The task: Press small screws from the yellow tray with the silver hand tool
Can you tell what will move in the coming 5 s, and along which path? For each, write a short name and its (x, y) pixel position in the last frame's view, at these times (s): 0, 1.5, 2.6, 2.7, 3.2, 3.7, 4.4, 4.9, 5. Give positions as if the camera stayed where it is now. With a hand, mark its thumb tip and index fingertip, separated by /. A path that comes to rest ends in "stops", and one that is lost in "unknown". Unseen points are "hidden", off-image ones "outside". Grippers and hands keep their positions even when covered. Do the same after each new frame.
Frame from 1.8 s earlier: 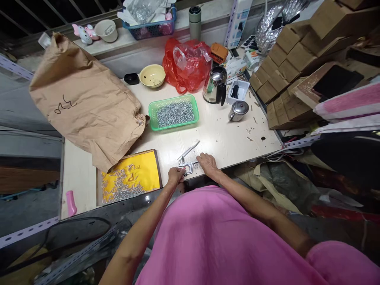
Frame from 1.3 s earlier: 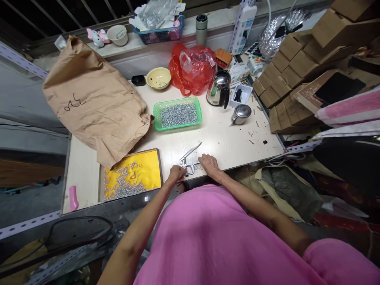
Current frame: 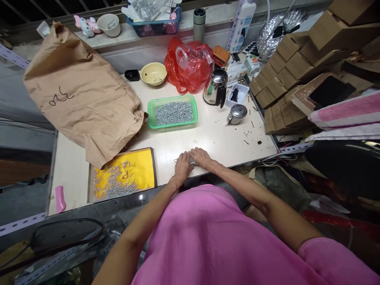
silver hand press tool: (190, 162) (181, 157) (176, 158) (177, 157) (181, 160) (185, 161) (177, 149) stops
left hand: (192, 166)/(191, 157) (199, 176)/(201, 162) (129, 179)/(131, 180) (129, 178)/(131, 179) (171, 160)/(172, 160) (177, 166)/(177, 167) (171, 171)/(170, 172) (168, 169)/(167, 169) (168, 168)/(167, 168)
right hand: (193, 164)/(190, 155) (195, 143)/(193, 145) (177, 171)/(172, 173) (178, 171)/(173, 172) (182, 171)/(179, 172) (196, 163)/(192, 161) (189, 149)/(186, 150) (193, 161)/(190, 162) (189, 155)/(187, 158)

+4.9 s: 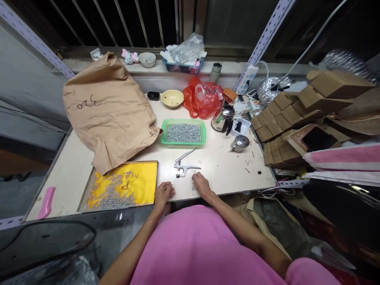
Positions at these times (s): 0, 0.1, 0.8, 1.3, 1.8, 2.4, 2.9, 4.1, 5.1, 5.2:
silver hand press tool: (183, 166) (183, 166) (183, 165) (188, 176) (189, 179) (190, 180) (189, 180) (196, 177) (185, 181) (185, 181)
left hand: (173, 185)/(171, 185) (173, 184)/(172, 183) (175, 182)/(174, 182) (180, 177)/(178, 178) (187, 183)/(183, 186) (188, 187)/(184, 189) (188, 188)/(184, 189) (196, 184)/(197, 172) (195, 196)/(199, 187) (196, 197)/(199, 188)
right hand: (197, 180)/(194, 181) (195, 174)/(192, 177) (196, 172)/(191, 170) (203, 176)/(198, 177) (205, 183)/(200, 183) (205, 182)/(200, 183) (198, 186)/(192, 167) (200, 184)/(197, 172) (200, 173)/(199, 174) (199, 171)/(199, 172)

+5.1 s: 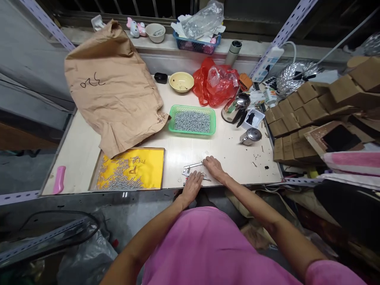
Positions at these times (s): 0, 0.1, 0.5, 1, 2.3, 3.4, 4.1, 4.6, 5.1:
silver hand press tool: (191, 169) (190, 169) (190, 166) (196, 164) (191, 172) stops
left hand: (199, 184)/(204, 176) (200, 185)/(204, 177) (193, 198)/(198, 193) (186, 195)/(189, 189) (156, 163)/(156, 164) (192, 175)/(189, 178) stops
right hand: (206, 163)/(204, 163) (205, 161)/(204, 162) (183, 180)/(184, 181) (185, 167)/(180, 167) (200, 175)/(199, 175) (204, 170)/(201, 170) (203, 175)/(195, 154) (203, 173)/(198, 156) (202, 173)/(200, 160)

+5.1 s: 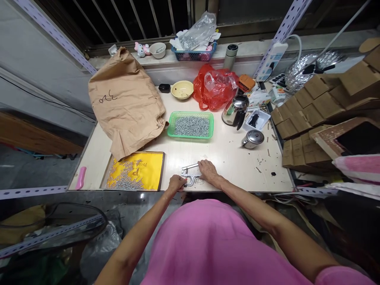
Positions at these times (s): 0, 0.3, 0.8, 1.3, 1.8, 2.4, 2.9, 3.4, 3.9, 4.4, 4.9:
silver hand press tool: (190, 174) (191, 174) (198, 172) (199, 171) (199, 171) (196, 177) (187, 178) (185, 175) (188, 173) (190, 167) (188, 161)
left hand: (187, 181)/(185, 184) (185, 180)/(185, 181) (196, 176)/(200, 163) (198, 175)/(199, 169) (197, 172)/(198, 172) (195, 179)/(194, 168) (134, 176)/(136, 176) (136, 171)/(137, 173) (146, 171)/(147, 173) (166, 174)/(167, 176) (174, 172)/(174, 174)
right hand: (200, 177)/(198, 164) (200, 176)/(199, 167) (200, 176)/(198, 165) (202, 173)/(202, 170) (202, 169)/(202, 171) (202, 176)/(198, 167) (199, 181)/(195, 173) (197, 179)/(192, 173) (200, 174)/(196, 173) (201, 169)/(197, 169) (193, 176)/(194, 174)

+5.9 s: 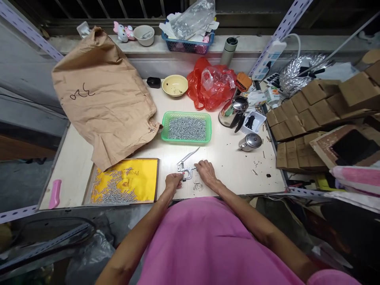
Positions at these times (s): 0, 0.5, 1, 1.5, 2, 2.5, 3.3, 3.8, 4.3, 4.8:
silver hand press tool: (187, 168) (187, 168) (188, 169) (191, 175) (194, 183) (196, 183) (194, 183) (205, 181) (203, 181) (193, 181)
left hand: (185, 174)/(182, 177) (185, 175)/(183, 177) (186, 176)/(183, 178) (186, 184)/(185, 186) (189, 193)/(189, 197) (190, 193)/(190, 197) (191, 190)/(190, 190) (204, 185)/(205, 175) (205, 182)/(203, 180) (207, 198)/(211, 189)
right hand: (200, 169)/(195, 166) (203, 169)/(197, 168) (204, 171)/(197, 169) (206, 178)/(200, 176) (209, 186)/(203, 184) (209, 188)/(204, 183) (204, 185)/(202, 175) (208, 185)/(206, 175) (207, 180)/(206, 180) (207, 171)/(206, 171)

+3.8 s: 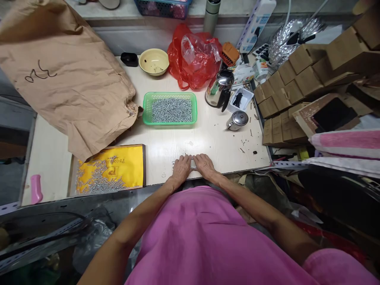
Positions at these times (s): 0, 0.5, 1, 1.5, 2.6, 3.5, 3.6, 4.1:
silver hand press tool: (192, 164) (190, 164) (180, 165) (176, 163) (177, 172) (177, 162) stops
left hand: (192, 168)/(192, 158) (192, 165)/(191, 164) (195, 180)/(198, 171) (183, 191)/(187, 185) (107, 170)/(111, 170) (173, 168)/(171, 170) (175, 167)/(172, 169) (176, 167)/(174, 171)
right hand: (195, 167)/(193, 158) (194, 162)/(194, 163) (194, 154)/(193, 154) (176, 177)/(176, 178) (185, 169)/(183, 166) (190, 159)/(186, 160) stops

